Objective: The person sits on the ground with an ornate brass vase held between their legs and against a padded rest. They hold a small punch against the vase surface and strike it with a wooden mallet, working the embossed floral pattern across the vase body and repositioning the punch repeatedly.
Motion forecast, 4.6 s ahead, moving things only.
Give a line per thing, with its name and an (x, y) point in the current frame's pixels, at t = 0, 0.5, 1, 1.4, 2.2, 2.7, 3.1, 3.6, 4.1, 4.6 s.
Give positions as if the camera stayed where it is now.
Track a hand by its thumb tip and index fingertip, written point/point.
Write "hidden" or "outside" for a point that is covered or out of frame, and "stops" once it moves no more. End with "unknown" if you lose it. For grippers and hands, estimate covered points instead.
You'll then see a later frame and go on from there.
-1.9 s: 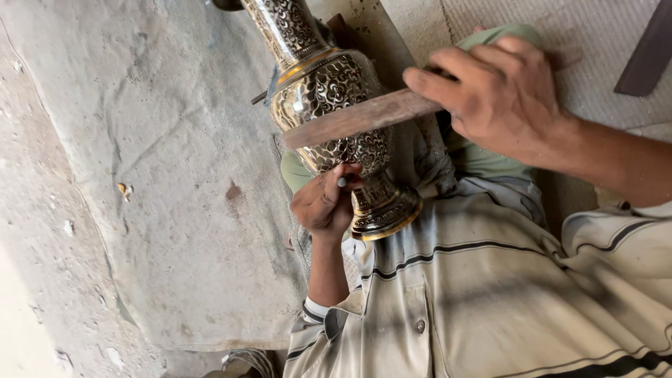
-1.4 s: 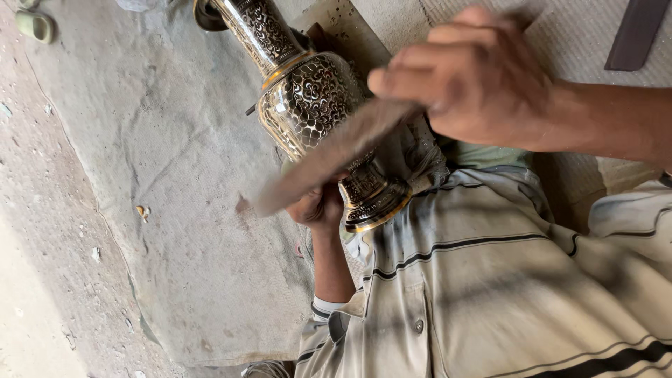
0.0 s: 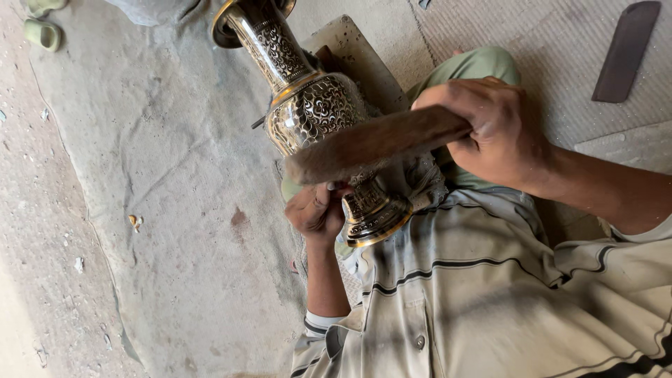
wooden mallet stick: (404, 134) (426, 141) (411, 127) (427, 108) (456, 95) (438, 150) (434, 156) (448, 153) (468, 139) (442, 136)
small metal punch with red band: hidden hidden hidden (345, 171) (362, 173) (366, 175) (370, 176) (374, 178) (369, 177) (365, 172)
left hand: (336, 184)/(335, 185) (334, 189)/(341, 190) (335, 182)/(332, 178) (341, 176)/(340, 157) (356, 184)/(360, 169) (353, 188)/(365, 172) (354, 187)/(366, 169) (351, 190)/(368, 176) (350, 189)/(365, 171) (352, 181)/(362, 165)
right hand: (450, 124)/(416, 109) (444, 123)/(424, 119) (435, 111)/(409, 107) (460, 119)/(449, 90) (444, 131)/(445, 116) (463, 143)/(451, 127) (470, 148)/(456, 128) (467, 158)/(459, 142) (462, 158)/(459, 141) (467, 138)/(458, 121)

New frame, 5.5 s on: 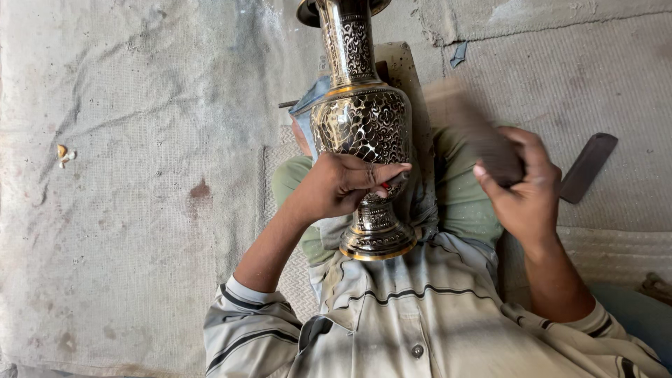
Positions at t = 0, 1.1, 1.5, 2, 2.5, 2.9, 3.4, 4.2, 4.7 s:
wooden mallet stick: (485, 142) (518, 170) (534, 167) (472, 177) (526, 162) (507, 163) (457, 165) (464, 139) (465, 130)
small metal punch with red band: (395, 182) (396, 179) (395, 177) (384, 173) (392, 171) (394, 167) (373, 160) (367, 154) (372, 141)
left hand: (370, 193)/(404, 166) (355, 195)/(392, 176) (364, 192)/(391, 181) (362, 182)/(385, 172) (358, 182)/(397, 161) (358, 177)/(404, 153) (348, 169)/(389, 144) (349, 160)/(383, 128) (355, 153)/(381, 123)
right hand: (474, 171)/(490, 144) (477, 169)/(483, 149) (480, 177)/(485, 158) (487, 181)/(487, 165) (484, 182)/(496, 162) (489, 181)/(499, 158) (480, 172)/(482, 149) (476, 143)/(482, 124) (483, 145)/(489, 118)

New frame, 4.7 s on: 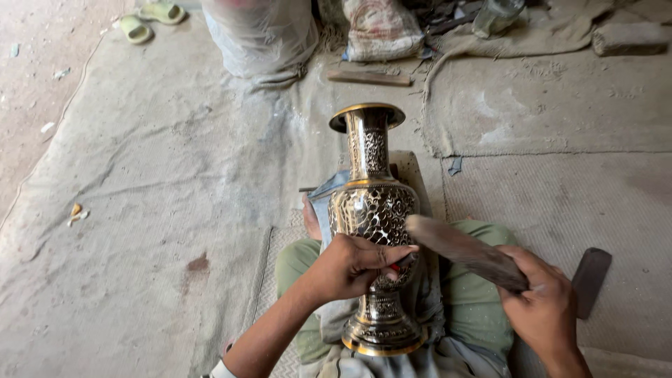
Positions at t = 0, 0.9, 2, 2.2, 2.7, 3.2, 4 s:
wooden mallet stick: (483, 259) (471, 260) (482, 292) (481, 291) (547, 285) (479, 288) (491, 254)
small metal punch with red band: (400, 264) (413, 273) (414, 276) (414, 276) (415, 275) (412, 270) (414, 263)
left hand: (381, 272)/(411, 250) (377, 282)/(427, 264) (375, 284)/(425, 268) (375, 284)/(415, 279) (373, 285)/(426, 266) (374, 275)/(427, 259) (397, 279)/(424, 247)
right hand: (501, 276)/(506, 252) (492, 285)/(492, 256) (489, 304)/(497, 279) (490, 306)/(496, 282) (489, 302)/(512, 279) (491, 300)/(493, 275) (487, 275)/(498, 255)

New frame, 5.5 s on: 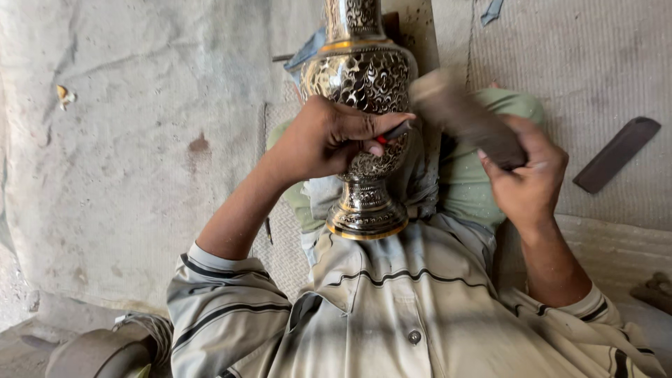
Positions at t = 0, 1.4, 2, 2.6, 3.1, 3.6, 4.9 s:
wooden mallet stick: (481, 128) (476, 150) (463, 122) (550, 107) (519, 119) (516, 120) (506, 117)
small metal punch with red band: (393, 132) (397, 140) (397, 133) (323, 74) (318, 97) (277, 124) (274, 119)
left hand: (360, 147)/(409, 116) (357, 152)/(410, 128) (374, 140)/(411, 114) (332, 107)/(321, 51) (324, 119)/(309, 67) (287, 118)/(273, 99) (283, 114)/(270, 96)
right hand: (481, 150)/(495, 128) (480, 155)/(484, 148) (477, 131)/(489, 113) (485, 152)/(507, 130) (474, 145)/(491, 126) (481, 123)/(484, 129) (470, 121)/(474, 126)

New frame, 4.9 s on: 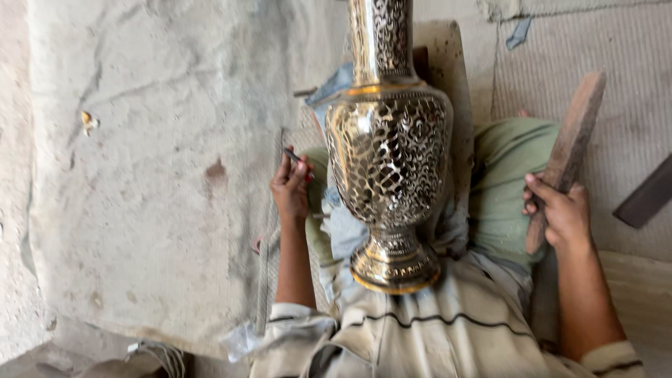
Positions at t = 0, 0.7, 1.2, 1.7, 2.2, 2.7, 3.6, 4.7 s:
wooden mallet stick: (564, 160) (529, 155) (496, 143) (533, 114) (497, 129) (576, 113) (651, 114) (604, 100)
small metal punch with red band: (294, 158) (317, 146) (429, 148) (421, 126) (437, 117) (477, 108) (525, 114) (563, 78)
left hand: (304, 153)/(290, 133) (328, 165)/(310, 123) (377, 173)/(442, 133) (381, 144)/(437, 103) (403, 133)/(458, 93) (419, 129)/(496, 83) (460, 138)/(551, 90) (531, 112)/(595, 40)
right hand: (518, 163)/(522, 168) (503, 180)/(532, 167) (485, 168)/(499, 137) (499, 152)/(515, 125) (502, 137)/(515, 111) (541, 144)/(563, 110) (592, 152)/(611, 130) (618, 143)/(630, 99)

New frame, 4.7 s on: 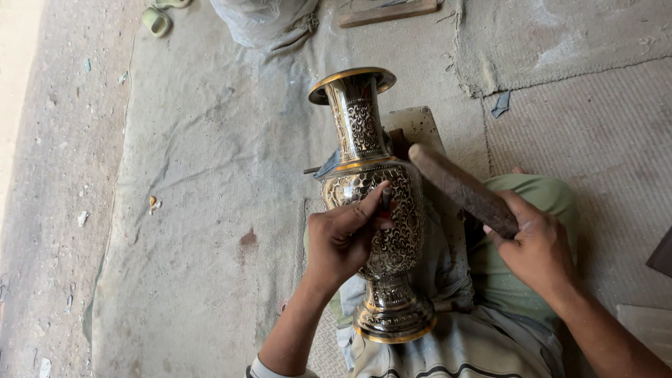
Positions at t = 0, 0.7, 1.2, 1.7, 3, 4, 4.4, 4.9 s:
wooden mallet stick: (475, 197) (488, 153) (484, 117) (479, 155) (464, 146) (450, 105) (461, 89) (464, 85)
small metal punch with red band: (385, 202) (400, 194) (407, 180) (405, 191) (408, 174) (385, 166) (391, 160) (396, 164)
left hand: (381, 220)/(386, 183) (391, 205)/(405, 165) (403, 198)/(412, 161) (395, 201)/(408, 165) (404, 192)/(414, 161) (379, 190)/(385, 145) (385, 181)/(393, 142) (387, 185)/(398, 152)
right hand: (495, 230)/(490, 197) (514, 161)/(486, 128) (494, 156)/(483, 129) (491, 154)/(487, 136) (504, 153)/(496, 128) (492, 132)/(469, 113) (490, 119)/(464, 91) (475, 130)/(470, 114)

